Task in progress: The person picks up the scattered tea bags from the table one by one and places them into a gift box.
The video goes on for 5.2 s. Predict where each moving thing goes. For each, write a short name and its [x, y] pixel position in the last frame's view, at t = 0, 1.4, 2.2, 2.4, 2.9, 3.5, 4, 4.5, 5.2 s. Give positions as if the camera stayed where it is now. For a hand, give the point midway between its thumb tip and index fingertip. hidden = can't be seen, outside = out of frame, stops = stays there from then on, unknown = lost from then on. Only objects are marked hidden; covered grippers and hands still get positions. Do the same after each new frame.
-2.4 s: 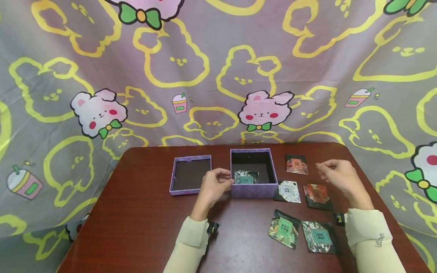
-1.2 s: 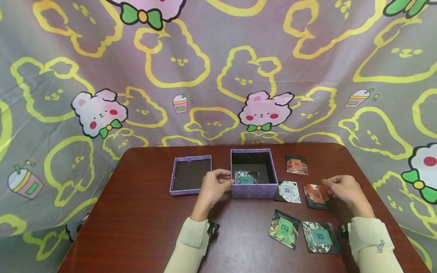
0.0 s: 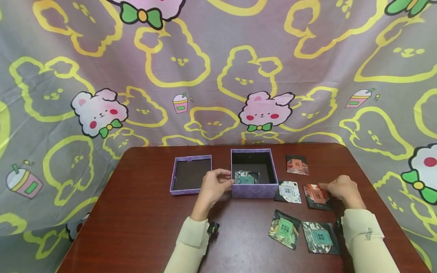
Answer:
red tea bag packet: [318, 196] [323, 192] [331, 172] [328, 171] [314, 166] [305, 164] [293, 162] [280, 161] [267, 160]
right hand: [326, 191] [329, 180] [339, 160] [338, 159] [324, 153] [313, 152] [301, 150] [288, 149] [273, 149]

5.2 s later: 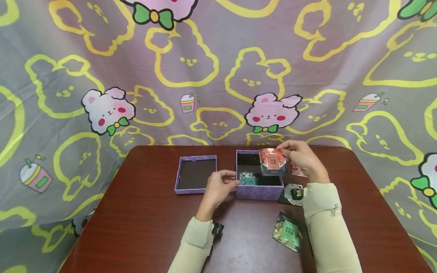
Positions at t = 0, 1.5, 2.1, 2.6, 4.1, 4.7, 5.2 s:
red tea bag packet: [273, 162] [256, 167] [253, 169] [252, 170] [249, 176] stops
right hand: [280, 150] [264, 155] [261, 157] [260, 158] [256, 167] [257, 163] [274, 160]

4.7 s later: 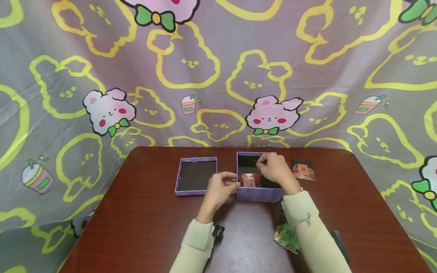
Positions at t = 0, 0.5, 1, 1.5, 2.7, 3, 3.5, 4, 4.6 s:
right hand: [257, 165] [275, 162] [288, 162] [296, 164] [307, 170] [306, 173] [304, 180] [301, 184] [298, 188]

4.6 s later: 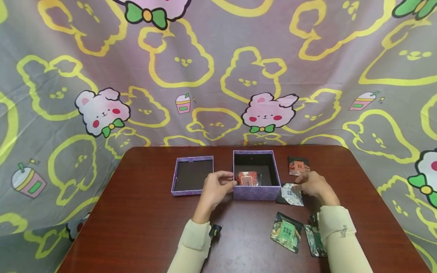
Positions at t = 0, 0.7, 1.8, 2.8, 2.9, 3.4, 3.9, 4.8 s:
white and black tea bag packet: [290, 194] [290, 195] [291, 195] [291, 191] [292, 190] [298, 186] [301, 179] [299, 173]
right hand: [294, 186] [295, 190] [296, 191] [301, 182] [302, 180] [308, 176] [310, 171] [308, 164]

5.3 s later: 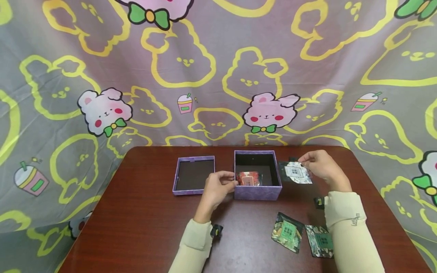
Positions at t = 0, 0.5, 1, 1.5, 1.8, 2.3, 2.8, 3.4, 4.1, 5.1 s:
white and black tea bag packet: [295, 172] [285, 170] [279, 168] [272, 167] [263, 166] [256, 166] [255, 170] [251, 175] [249, 180] [249, 180]
right hand: [302, 163] [292, 161] [286, 159] [278, 157] [271, 156] [264, 157] [264, 159] [259, 164] [257, 167] [272, 157]

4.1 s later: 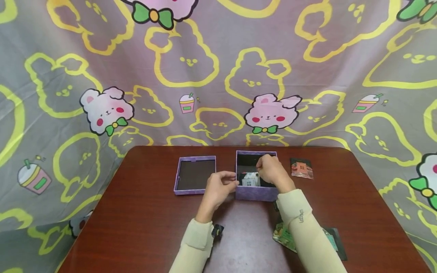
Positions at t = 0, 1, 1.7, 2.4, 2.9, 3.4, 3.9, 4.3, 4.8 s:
right hand: [258, 168] [274, 158] [286, 157] [296, 158] [300, 158] [304, 160] [307, 164] [308, 166] [311, 170]

